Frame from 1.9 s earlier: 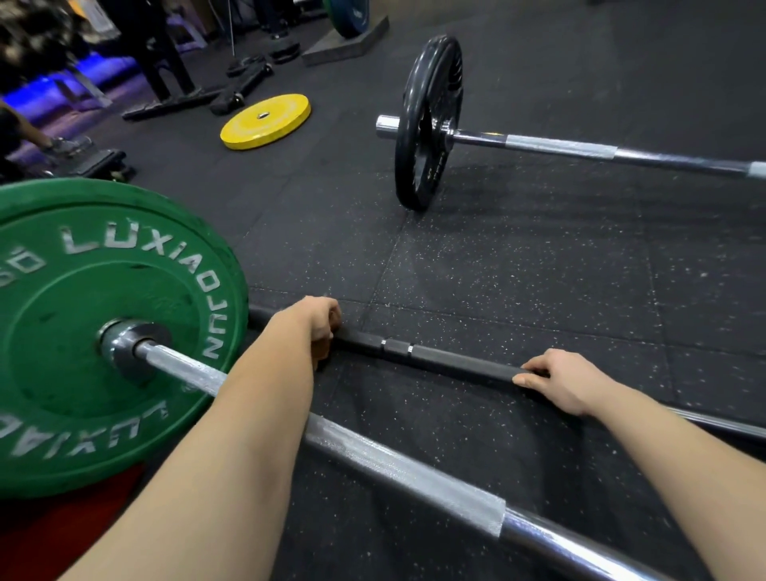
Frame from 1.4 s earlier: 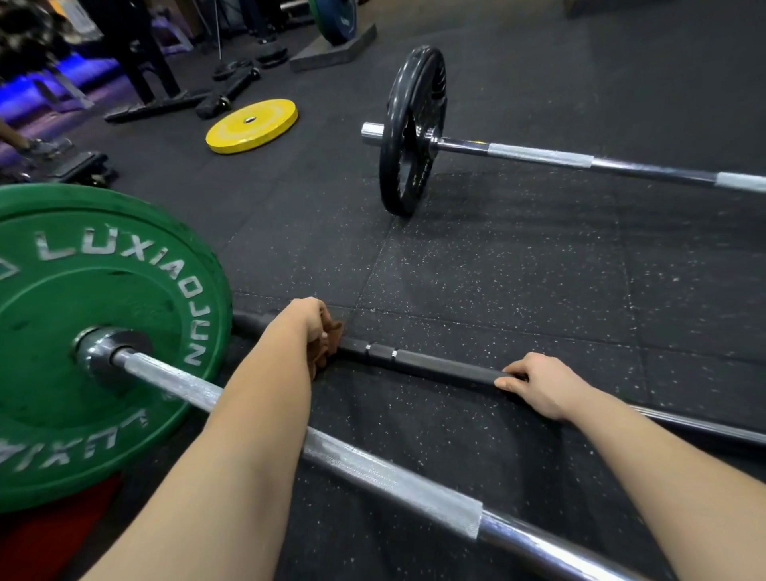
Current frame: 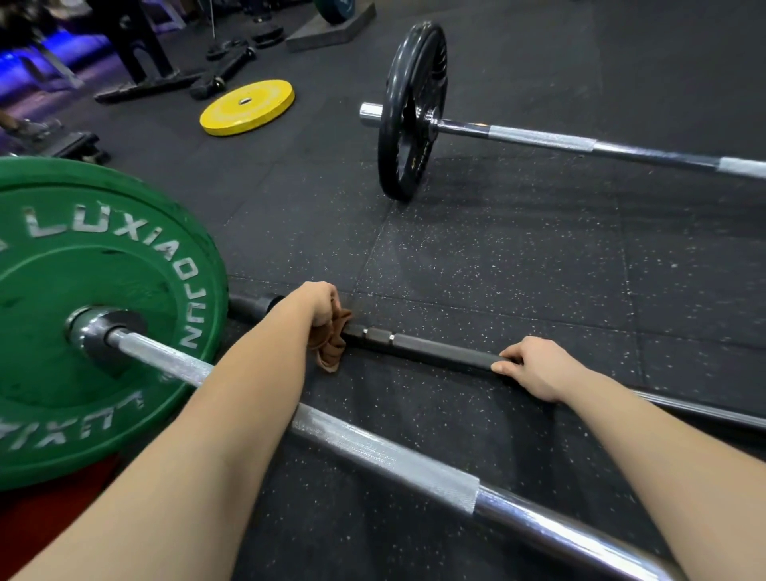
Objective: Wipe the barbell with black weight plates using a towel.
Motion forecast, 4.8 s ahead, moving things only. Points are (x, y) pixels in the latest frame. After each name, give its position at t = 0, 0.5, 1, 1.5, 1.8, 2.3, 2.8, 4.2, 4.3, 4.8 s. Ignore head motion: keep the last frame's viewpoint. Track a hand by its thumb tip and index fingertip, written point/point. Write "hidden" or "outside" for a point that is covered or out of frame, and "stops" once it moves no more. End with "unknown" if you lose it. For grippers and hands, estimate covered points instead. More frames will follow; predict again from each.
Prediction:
brown towel: (332, 338) (377, 348) (396, 344) (403, 349) (419, 358) (450, 363) (445, 369) (476, 371) (484, 373) (473, 371)
left hand: (329, 321)/(339, 314) (376, 339)/(385, 324) (399, 335)/(402, 333) (400, 342)/(395, 330) (424, 343)/(434, 334) (457, 341)/(474, 342) (453, 347)/(467, 347) (476, 344)/(477, 339) (490, 353)/(494, 347) (479, 350)/(484, 346)
right hand: (494, 362)/(498, 366) (493, 361)/(499, 367) (495, 361)/(503, 367) (495, 358)/(498, 363) (494, 359)/(499, 363) (498, 362)/(505, 359) (592, 397)/(578, 368) (591, 385)/(578, 367) stops

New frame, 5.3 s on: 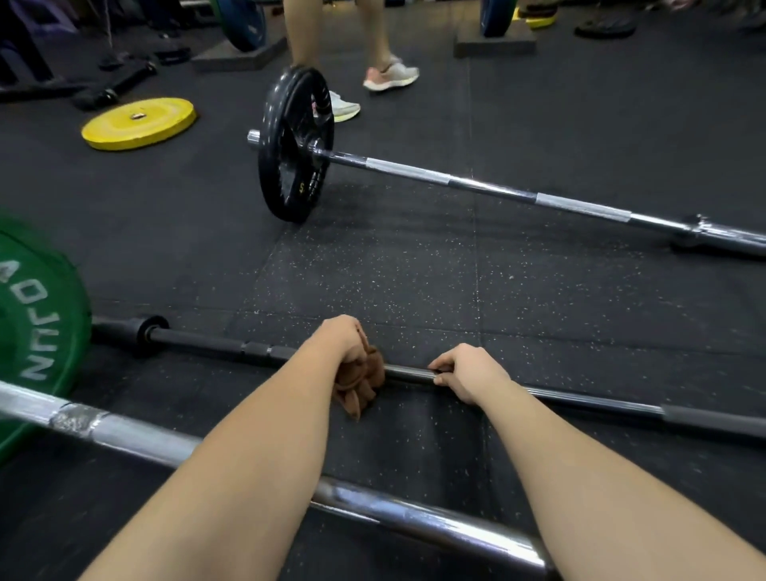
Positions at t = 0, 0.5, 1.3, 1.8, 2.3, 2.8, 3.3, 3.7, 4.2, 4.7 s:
brown towel: (359, 380) (385, 382) (408, 385) (465, 403) (435, 398) (404, 388) (434, 388) (486, 407) (482, 404) (474, 399)
left hand: (368, 359)/(371, 350) (394, 366)/(400, 358) (410, 371)/(406, 359) (477, 389)/(489, 376) (448, 376)/(455, 371) (407, 372)/(411, 365) (437, 376)/(447, 366) (507, 387)/(506, 376) (493, 383)/(501, 374) (481, 381)/(473, 377)
right hand: (435, 378)/(428, 366) (450, 389)/(445, 366) (508, 398)/(501, 374) (505, 396)/(497, 376) (505, 397)/(499, 374) (510, 395)/(501, 377) (551, 401)/(549, 373) (583, 414)/(582, 396) (581, 411)/(580, 395) (578, 408)/(576, 390)

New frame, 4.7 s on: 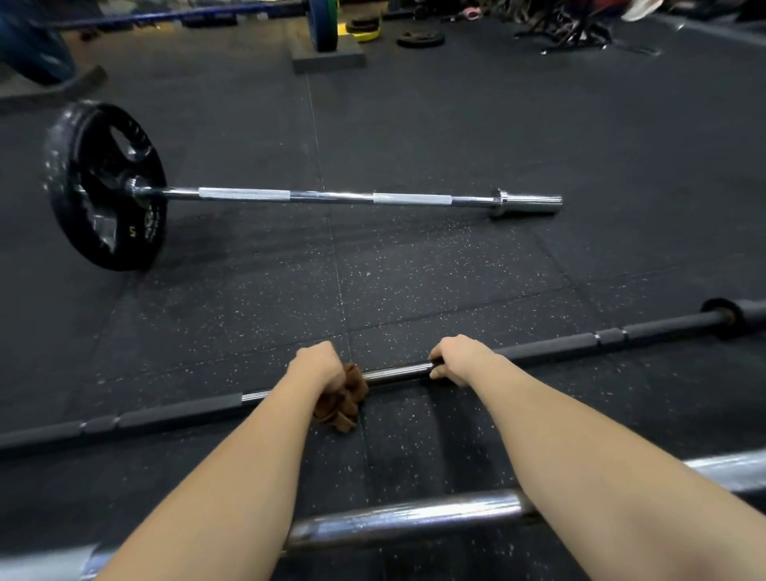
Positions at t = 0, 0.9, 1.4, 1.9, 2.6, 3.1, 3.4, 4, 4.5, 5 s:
brown towel: (342, 398) (358, 389) (447, 376) (420, 385) (453, 378) (419, 387) (440, 381) (495, 373) (474, 365) (507, 360)
left hand: (342, 380)/(340, 377) (343, 371)/(356, 364) (438, 365)/(437, 349) (413, 367)/(408, 357) (447, 362)/(441, 349) (412, 361)/(411, 351) (436, 359)/(443, 349) (499, 349)/(510, 345) (491, 332)/(450, 314) (457, 373)/(443, 360)
right hand: (432, 374)/(431, 359) (471, 377)/(461, 343) (484, 368)/(480, 352) (484, 362)/(477, 352) (508, 365)/(496, 352) (506, 363)/(495, 354) (506, 362)/(494, 354) (511, 358)/(502, 358) (481, 392)/(458, 323) (505, 360)/(504, 336)

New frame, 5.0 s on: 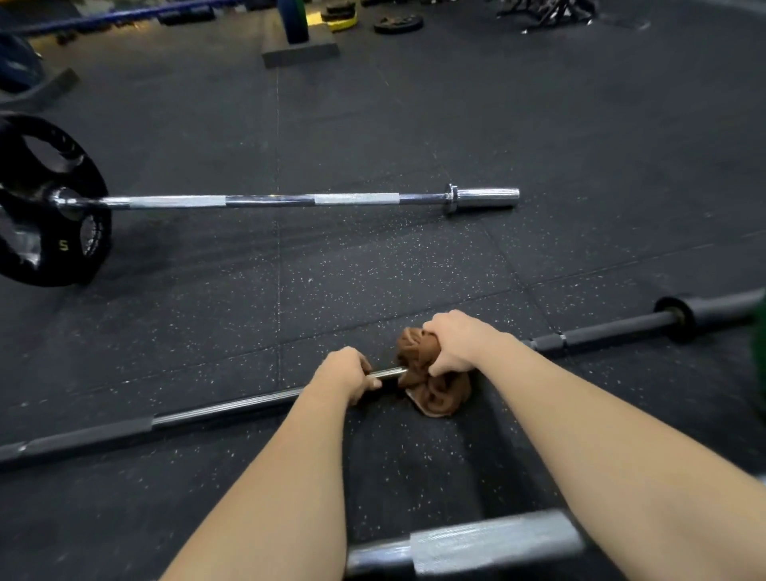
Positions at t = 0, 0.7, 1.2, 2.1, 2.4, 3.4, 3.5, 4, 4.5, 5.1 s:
brown towel: (431, 374) (498, 350) (495, 363) (474, 342) (479, 337) (467, 339) (466, 344) (476, 344) (568, 359) (604, 361)
left hand: (380, 388)/(371, 373) (378, 377)/(368, 367) (381, 377)/(373, 370) (429, 369)/(422, 355) (423, 365)/(419, 357) (424, 365)/(426, 357) (431, 366)/(431, 354) (435, 365)/(437, 353) stops
right hand: (428, 373)/(430, 347) (515, 364)/(487, 353) (489, 362)/(479, 354) (464, 356)/(465, 337) (485, 352)/(465, 325) (465, 348)/(459, 345) (465, 345)/(458, 344) (475, 347)/(467, 346) (553, 332)/(546, 322) (601, 324)/(613, 309)

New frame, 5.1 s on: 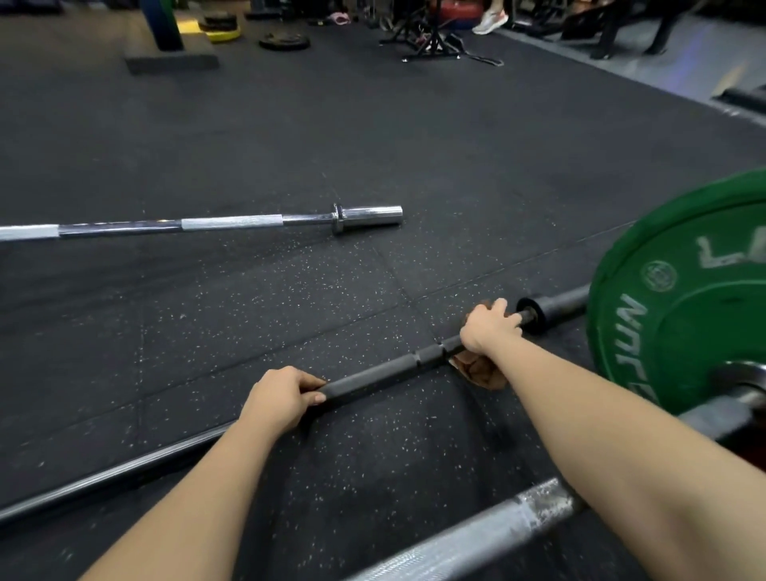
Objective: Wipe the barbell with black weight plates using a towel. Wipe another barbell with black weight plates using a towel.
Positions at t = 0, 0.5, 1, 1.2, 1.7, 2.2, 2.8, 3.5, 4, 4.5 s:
brown towel: (480, 364) (487, 358) (487, 359) (500, 354) (343, 386) (281, 324) hidden hidden outside outside
left hand: (320, 393)/(326, 381) (319, 394)/(324, 381) (319, 395)/(325, 383) (319, 395)/(323, 382) (297, 394)/(312, 383) (147, 313)/(157, 310) unknown
right hand: (473, 331)/(483, 315) (487, 322)/(504, 307) (488, 325)/(502, 310) (505, 335)/(525, 311) (331, 337)/(344, 328) (286, 271)/(302, 269) unknown

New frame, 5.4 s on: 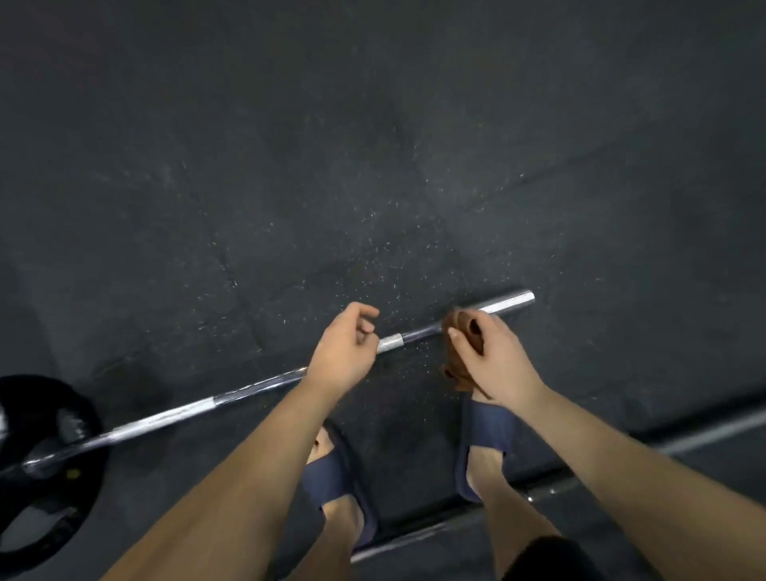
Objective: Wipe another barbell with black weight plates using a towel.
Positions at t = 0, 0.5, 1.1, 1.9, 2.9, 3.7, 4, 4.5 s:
brown towel: (461, 350) (410, 322) (437, 331) (468, 323) (512, 297) (495, 292) (525, 280) (512, 277)
left hand: (368, 336)/(377, 318) (379, 289)/(384, 283) (385, 317)/(387, 309) (444, 327)/(436, 319) (444, 331)/(431, 327) (437, 329)/(425, 320) (437, 317)/(427, 321) (436, 311)/(430, 321)
right hand: (455, 333)/(458, 319) (408, 334)/(403, 318) (420, 315)/(409, 296) (468, 341)/(466, 310) (510, 301)/(516, 287) (497, 291)/(501, 278) (529, 276)/(539, 267) (514, 275)/(525, 262)

